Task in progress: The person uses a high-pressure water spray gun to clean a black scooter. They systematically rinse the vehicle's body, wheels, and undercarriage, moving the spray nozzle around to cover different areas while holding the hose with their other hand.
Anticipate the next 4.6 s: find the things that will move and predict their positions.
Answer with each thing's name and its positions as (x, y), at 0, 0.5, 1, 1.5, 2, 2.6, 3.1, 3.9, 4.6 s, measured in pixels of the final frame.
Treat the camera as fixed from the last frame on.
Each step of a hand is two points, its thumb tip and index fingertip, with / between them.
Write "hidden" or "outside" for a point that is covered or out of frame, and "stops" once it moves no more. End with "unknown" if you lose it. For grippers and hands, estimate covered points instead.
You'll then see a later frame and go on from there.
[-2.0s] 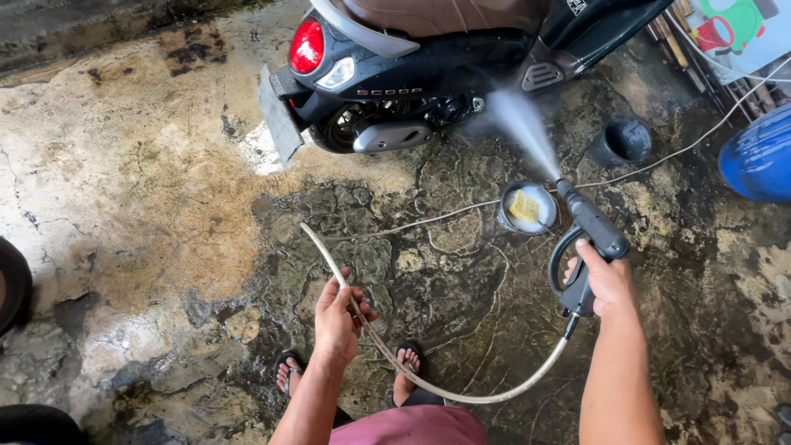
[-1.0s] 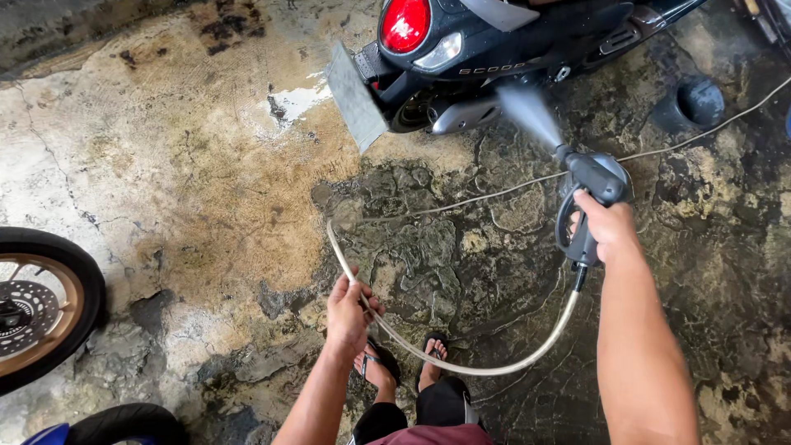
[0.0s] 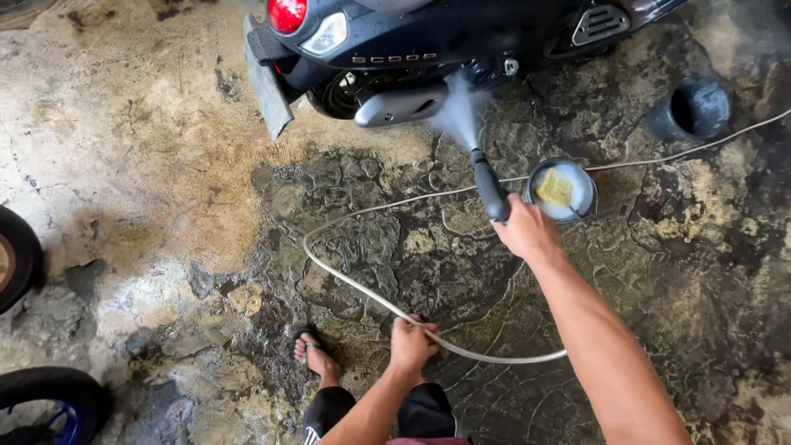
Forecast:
dark gray pressure spray gun: (492, 195) (491, 195) (497, 188) (441, 175) (434, 210) (431, 173) (442, 152) (415, 200) (411, 198)
long whitish water hose: (417, 325) (440, 321) (365, 309) (234, 301) (225, 290) (261, 248) (232, 246) (249, 259) (255, 256)
left hand: (420, 329)/(420, 319) (446, 326)/(447, 320) (365, 303)/(370, 304) (230, 290)/(243, 287) (220, 282)/(232, 276) (260, 244)/(265, 238) (226, 239)/(232, 231) (245, 256)/(251, 250) (249, 251)/(253, 246)
right hand: (497, 221)/(506, 211) (504, 222)/(513, 208) (486, 210)/(500, 204) (414, 177)/(436, 186) (422, 212)/(428, 223) (424, 172)/(427, 179) (450, 138)/(439, 151) (411, 197)/(410, 199) (405, 202)/(406, 200)

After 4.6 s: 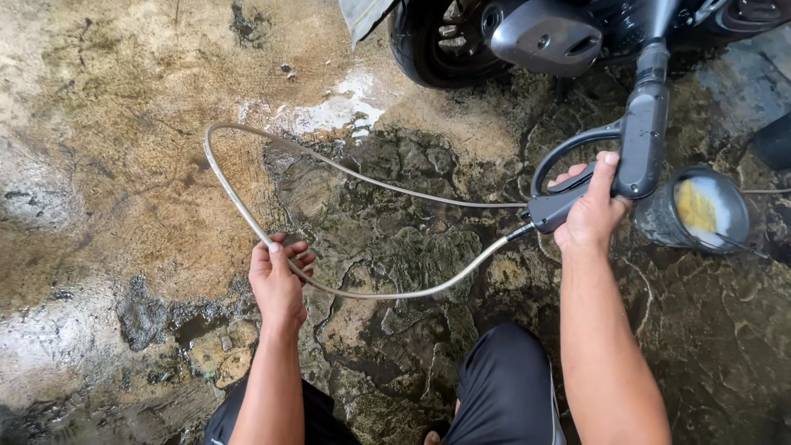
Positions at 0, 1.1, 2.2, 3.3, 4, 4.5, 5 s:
dark gray pressure spray gun: (624, 148) (581, 203) (555, 206) (742, 156) (715, 138) (691, 154) (687, 154)
long whitish water hose: (279, 255) (227, 268) (411, 191) (459, 245) (443, 249) (452, 239) (449, 236)
left hand: (271, 245)/(278, 236) (211, 251)/(229, 250) (416, 186)/(416, 173) (464, 241)/(456, 207) (448, 242)/(438, 211) (457, 232)/(454, 201) (456, 228)/(449, 196)
right hand: (615, 155)/(598, 159) (549, 220)/(556, 209) (528, 227)/(533, 211) (722, 173)/(716, 159) (686, 150)/(688, 138) (664, 168)/(667, 156) (662, 171)/(667, 157)

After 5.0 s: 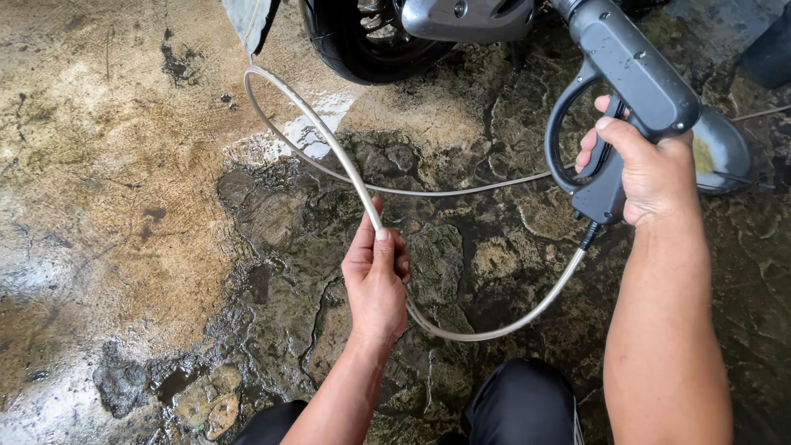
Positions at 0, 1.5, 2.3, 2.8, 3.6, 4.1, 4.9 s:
dark gray pressure spray gun: (620, 96) (640, 71) (598, 147) (572, 153) (619, 182) (614, 175) (610, 150)
long whitish water hose: (383, 241) (323, 223) (365, 210) (398, 202) (439, 196) (450, 202) (472, 248)
left hand: (385, 231)/(377, 198) (326, 221)/(293, 182) (371, 217)/(357, 176) (395, 217)/(389, 176) (442, 220)/(436, 181) (447, 216)/(444, 180) (475, 255)/(462, 223)
right hand: (597, 121)/(601, 105) (618, 68)/(620, 84) (570, 158)/(575, 159) (541, 168)/(546, 168) (595, 187)/(594, 194) (587, 184)/(589, 189) (588, 181)/(604, 177)

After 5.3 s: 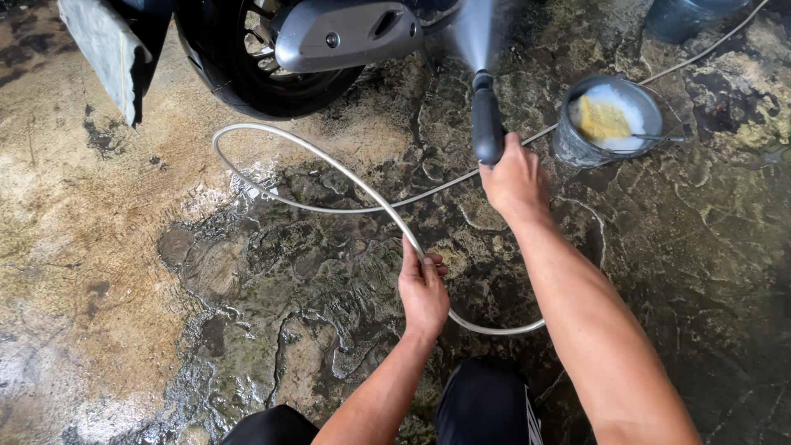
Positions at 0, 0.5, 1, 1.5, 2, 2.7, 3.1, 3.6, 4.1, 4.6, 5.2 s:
dark gray pressure spray gun: (487, 124) (463, 151) (454, 192) (443, 213) (465, 217) (516, 132) (484, 44) (457, 31) (459, 16) (474, 42) (480, 54)
long whitish water hose: (423, 260) (417, 267) (342, 272) (283, 289) (286, 288) (253, 275) (143, 243) (115, 242) (125, 218) (154, 248) (231, 264)
left hand: (425, 264)/(406, 237) (421, 273)/(402, 243) (349, 279)/(334, 247) (285, 291)/(264, 266) (287, 291)/(269, 264) (251, 270)/(229, 239) (122, 243)/(110, 203) (95, 238)/(95, 197) (115, 213)/(113, 174) (143, 243)/(132, 202) (228, 261)/(210, 217)
right hand: (485, 166)/(497, 154) (463, 191)/(474, 180) (444, 217)/(446, 222) (430, 229)/(434, 227) (452, 232)/(455, 231) (498, 144)/(496, 146) (471, 24)/(463, 58) (443, 9)/(443, 44) outside/(440, 33) (476, 16)/(457, 57) (479, 53)/(466, 74)

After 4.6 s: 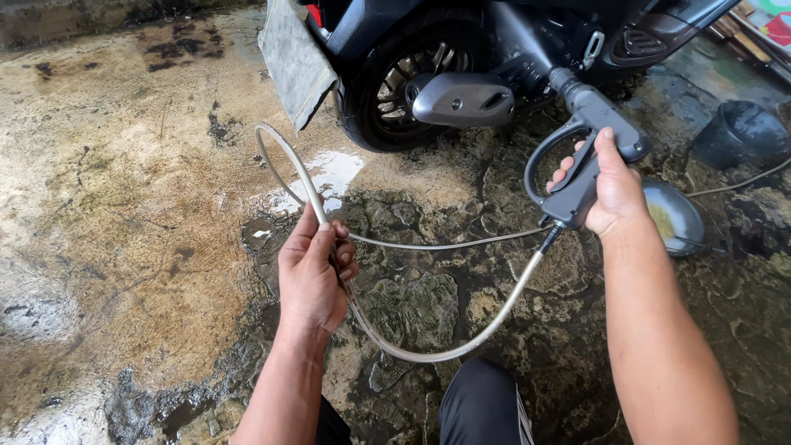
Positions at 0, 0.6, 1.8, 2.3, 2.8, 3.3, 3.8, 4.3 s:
dark gray pressure spray gun: (591, 142) (594, 152) (599, 173) (554, 205) (511, 231) (481, 227) (465, 234) (505, 237)
long whitish water hose: (328, 232) (371, 260) (332, 274) (327, 299) (291, 349) (261, 380) (337, 338) (350, 328)
left hand: (329, 227)/(319, 195) (376, 257)/(362, 220) (332, 272)/(315, 240) (327, 297)/(310, 266) (297, 350)/(278, 312) (267, 380)/(245, 342) (346, 343)/(331, 307) (356, 328)/(341, 291)
right hand: (599, 126)/(572, 149) (595, 151)/(577, 163) (596, 167)/(581, 179) (540, 219)/(540, 213) (500, 247)/(498, 238) (473, 249)/(468, 239) (462, 257)/(455, 248) (496, 255)/(491, 246)

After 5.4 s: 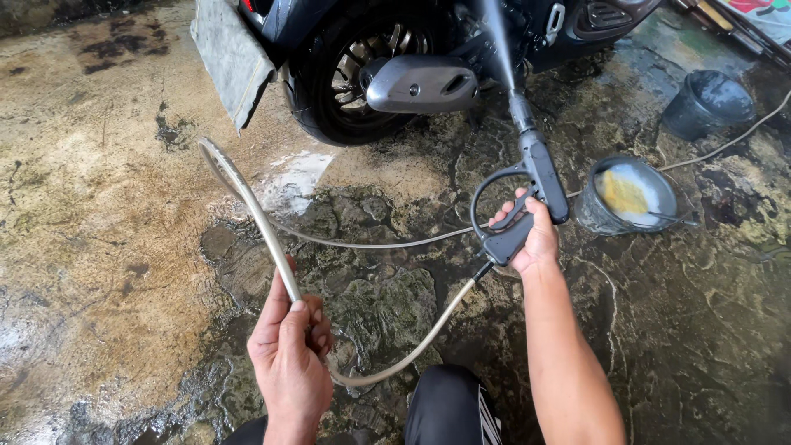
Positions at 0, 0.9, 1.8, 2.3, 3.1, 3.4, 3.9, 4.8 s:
dark gray pressure spray gun: (529, 185) (511, 187) (575, 145) (553, 128) (582, 103) (574, 142) (567, 136) (610, 55)
long whitish water hose: (299, 307) (267, 317) (333, 298) (311, 319) (356, 319) (322, 313) (287, 294) (204, 242)
left hand: (303, 302)/(284, 258) (269, 310)/(251, 272) (335, 296)/(320, 255) (313, 315)/(299, 272) (356, 316)/(341, 272) (320, 312)/(307, 272) (285, 292)/(274, 251) (206, 231)/(212, 188)
right hand: (525, 199)/(518, 194) (502, 199)/(496, 196) (558, 149)/(562, 158) (537, 138)/(536, 137) (563, 114)/(566, 114) (560, 146)/(559, 151) (560, 125)/(553, 144) (617, 31)/(599, 63)

